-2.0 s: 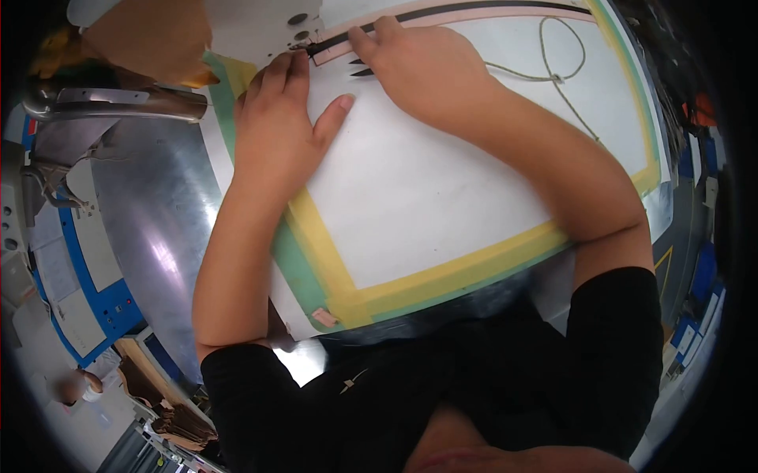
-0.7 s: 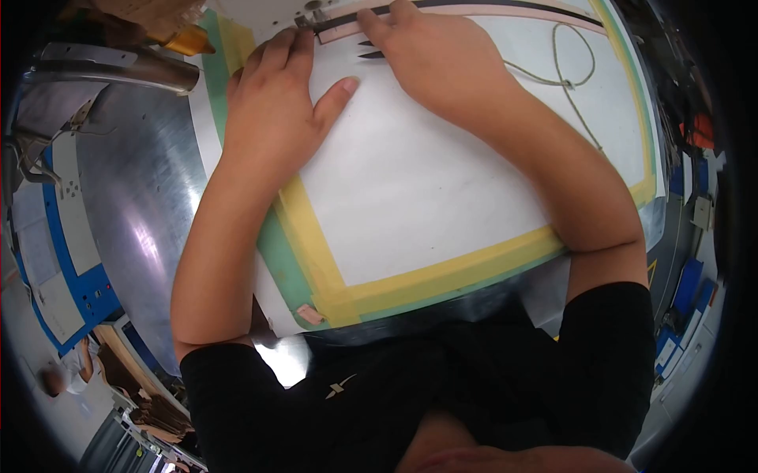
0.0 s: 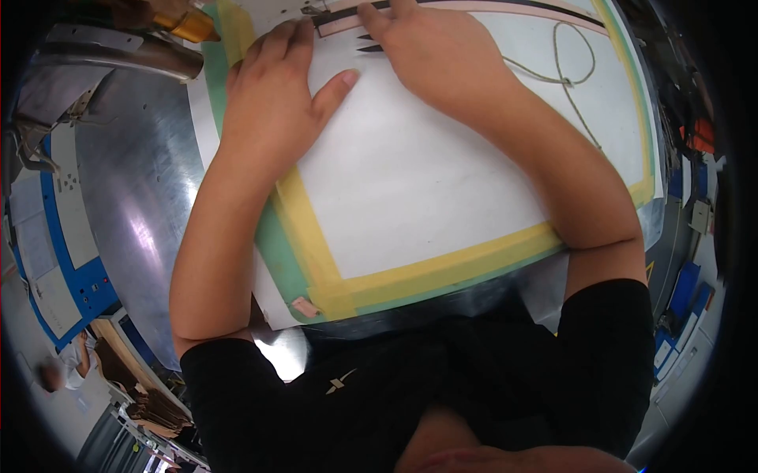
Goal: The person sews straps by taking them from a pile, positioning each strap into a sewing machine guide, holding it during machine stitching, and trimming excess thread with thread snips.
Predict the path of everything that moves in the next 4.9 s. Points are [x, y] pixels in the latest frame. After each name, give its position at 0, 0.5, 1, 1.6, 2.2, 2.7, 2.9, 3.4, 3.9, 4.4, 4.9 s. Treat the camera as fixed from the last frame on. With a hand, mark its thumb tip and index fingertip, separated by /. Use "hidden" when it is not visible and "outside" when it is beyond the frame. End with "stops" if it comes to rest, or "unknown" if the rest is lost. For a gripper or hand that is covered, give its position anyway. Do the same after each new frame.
black strap with metal clasp: [509, 1] outside outside [427, 2] [382, 4] [360, 9] [334, 17] [269, 42] [238, 57] [220, 67] [201, 76]
black thread snips on a cord: [377, 45] [373, 47] [390, 34] [508, 23] [462, 26] [502, 23] [525, 25] [489, 26] [449, 29] [418, 30] [420, 41]
left hand: [346, 76]/[305, 24] [344, 74]/[301, 22] [359, 62]/[337, 16] [345, 73]/[301, 30] [383, 62]/[334, 17] [343, 72]/[298, 30] [331, 76]/[284, 36] [369, 66]/[320, 20] [371, 67]/[322, 18] [375, 65]/[326, 19] [378, 67]/[330, 19]
right hand: [400, 37]/[390, 8] [398, 44]/[391, 22] [421, 31]/[402, 19] [530, 32]/[510, 9] [486, 30]/[468, 8] [522, 31]/[499, 5] [539, 35]/[522, 9] [506, 31]/[485, 5] [470, 27]/[447, 8] [446, 31]/[413, 13] [446, 44]/[414, 26]

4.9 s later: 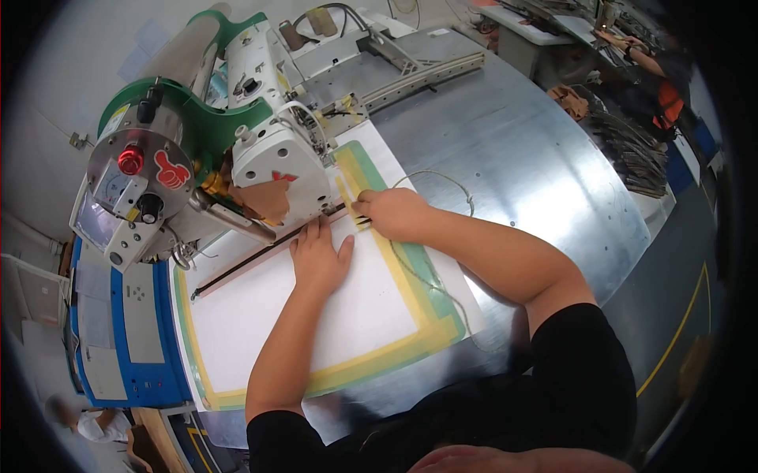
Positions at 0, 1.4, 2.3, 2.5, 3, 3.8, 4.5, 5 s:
black strap with metal clasp: [265, 250] [257, 252] [280, 326] [278, 331] [276, 337] [272, 337] [272, 340] [267, 358]
black thread snips on a cord: [366, 220] [365, 228] [332, 227] [326, 229] [325, 233] [326, 233] [327, 257] [329, 277]
left hand: [348, 240]/[322, 217] [185, 285]/[185, 293] [225, 423]/[229, 419] [222, 425]/[226, 420] [220, 432]/[224, 427] [215, 433]/[219, 427] stops
right hand: [378, 217]/[363, 211] [372, 231]/[364, 221] [344, 231]/[336, 225] [341, 230]/[332, 225] [335, 233]/[329, 228] [340, 235]/[334, 231] [338, 235]/[331, 233] [332, 281]/[310, 264]

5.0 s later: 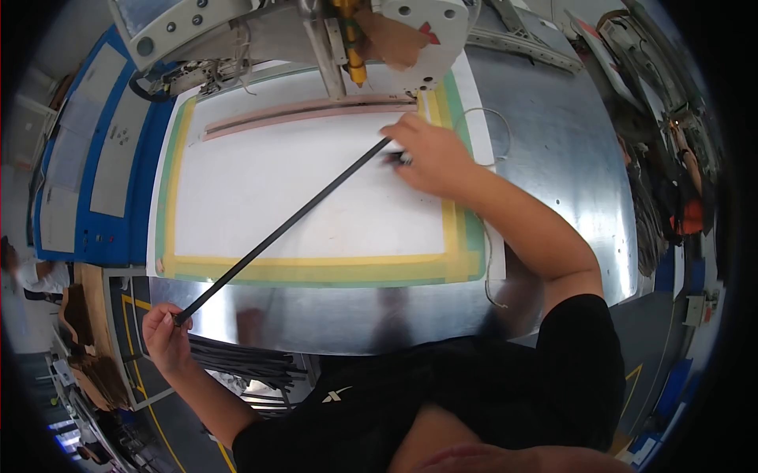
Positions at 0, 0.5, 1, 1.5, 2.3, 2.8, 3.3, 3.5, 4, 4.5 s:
black strap with metal clasp: [285, 225] [316, 223] [443, 196] [482, 190] [388, 219] [351, 231] [361, 234] [362, 234] [356, 244] [351, 251]
black thread snips on a cord: [399, 158] [377, 204] [468, 293] [483, 236] [399, 252] [364, 254] [371, 260] stops
left hand: [167, 316]/[175, 311] [154, 305]/[161, 294] [347, 271]/[338, 243] [393, 258]/[394, 229] [330, 262]/[328, 249] [301, 259]/[295, 242] [309, 269]/[305, 259] [313, 269]/[307, 252] [305, 269]/[300, 250] [304, 268]/[295, 250]
right hand: [399, 165]/[386, 136] [372, 219]/[370, 201] [440, 303]/[411, 249] [461, 233]/[447, 205] [379, 250]/[362, 217] [369, 231]/[352, 214] [374, 232]/[361, 222] [374, 232]/[360, 219] [373, 248]/[357, 227] [370, 259]/[360, 229]

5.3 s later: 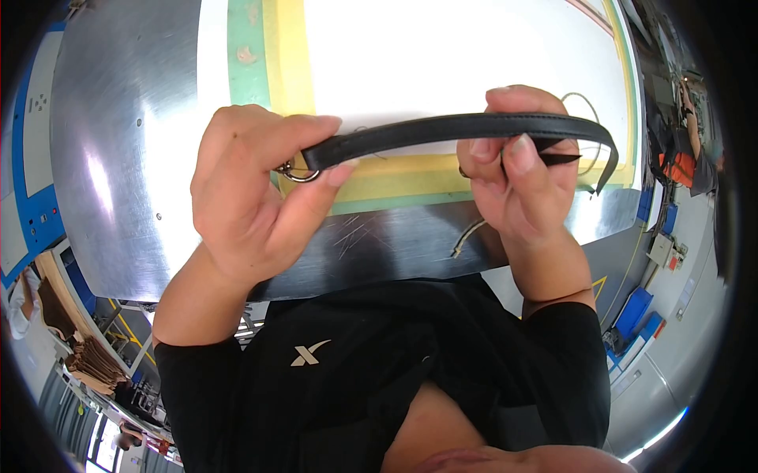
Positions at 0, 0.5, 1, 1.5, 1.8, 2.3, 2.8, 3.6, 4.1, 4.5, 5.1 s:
black strap with metal clasp: [474, 125] [477, 123] [493, 123] [505, 122] [511, 123] [514, 107] hidden hidden hidden hidden hidden
black thread snips on a cord: [521, 161] [539, 156] [553, 153] [560, 152] [564, 151] [559, 149] hidden hidden hidden hidden hidden
left hand: [330, 165]/[318, 125] [337, 161]/[322, 121] [346, 158]/[334, 115] [353, 158]/[338, 112] [355, 154]/[343, 116] [341, 114]/[327, 61] unknown
right hand: [521, 159]/[486, 96] [518, 157]/[490, 94] [527, 158]/[500, 102] [530, 155]/[510, 102] [532, 149]/[513, 100] [507, 141]/[474, 95] unknown

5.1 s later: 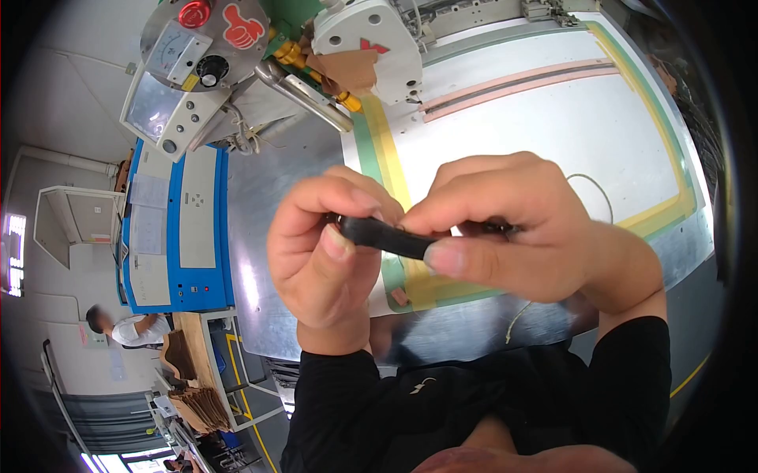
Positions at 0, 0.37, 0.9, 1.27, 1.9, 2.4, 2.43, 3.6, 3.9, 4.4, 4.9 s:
black strap with metal clasp: [398, 240] [405, 197] [407, 210] [397, 221] [401, 223] [402, 224] [403, 224] [408, 221] [401, 214] [410, 215] [396, 221]
black thread snips on a cord: [491, 228] [513, 235] [488, 200] [484, 210] [487, 209] hidden hidden [495, 207] [497, 199] [500, 187] [495, 203]
left hand: [325, 248]/[356, 198] [342, 278]/[332, 147] [384, 282]/[322, 143] [303, 203]/[342, 176] [289, 187]/[353, 182] [290, 190]/[350, 185] [290, 190]/[350, 184] [297, 204]/[343, 164] [309, 192]/[348, 158] [319, 206]/[359, 157] [264, 182]/[298, 153]
right hand: [437, 270]/[406, 236] [439, 217]/[422, 181] [429, 222]/[419, 230] [427, 233]/[416, 239] [428, 229]/[410, 241] unknown

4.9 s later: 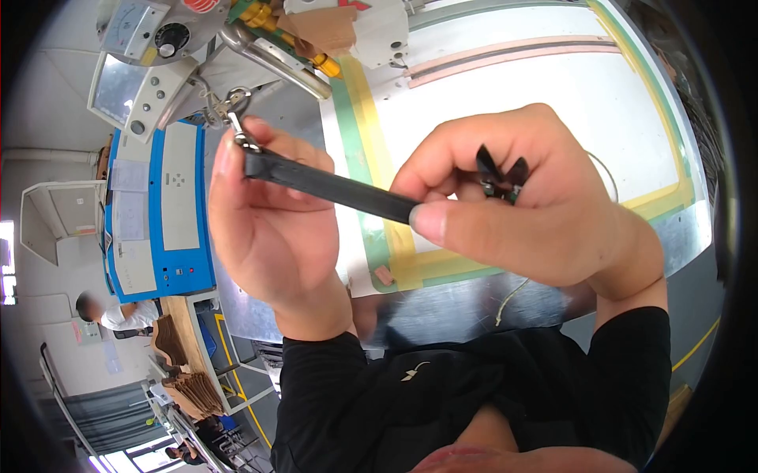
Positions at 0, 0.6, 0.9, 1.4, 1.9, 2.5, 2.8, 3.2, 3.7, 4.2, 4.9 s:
black strap with metal clasp: [373, 201] [350, 255] [409, 216] [281, 295] [210, 411] [302, 373] hidden hidden hidden hidden hidden
black thread snips on a cord: [501, 180] [468, 212] [414, 179] [441, 153] [463, 122] [449, 132] [448, 130] [458, 110] [462, 106] [486, 86] [447, 129]
black strap with metal clasp: hidden hidden hidden hidden hidden hidden hidden hidden hidden [327, 415] [223, 409]
left hand: [213, 159]/[250, 121] [150, 207]/[158, 197] [317, 239]/[344, 238] [209, 277]/[220, 260] [192, 395]/[195, 385] [280, 367]/[280, 366] [306, 356]/[313, 357] [335, 415]/[340, 419] [329, 415]/[330, 422] [313, 409]/[315, 417] [193, 403]/[198, 405]
right hand: [431, 226]/[408, 210] [421, 255]/[412, 248] [384, 209]/[384, 204] [404, 163]/[396, 161] [430, 139]/[417, 129] [422, 145]/[415, 140] [423, 143]/[415, 141] [436, 125]/[427, 122] [441, 120]/[433, 117] [467, 98]/[464, 94] [426, 145]/[420, 138]

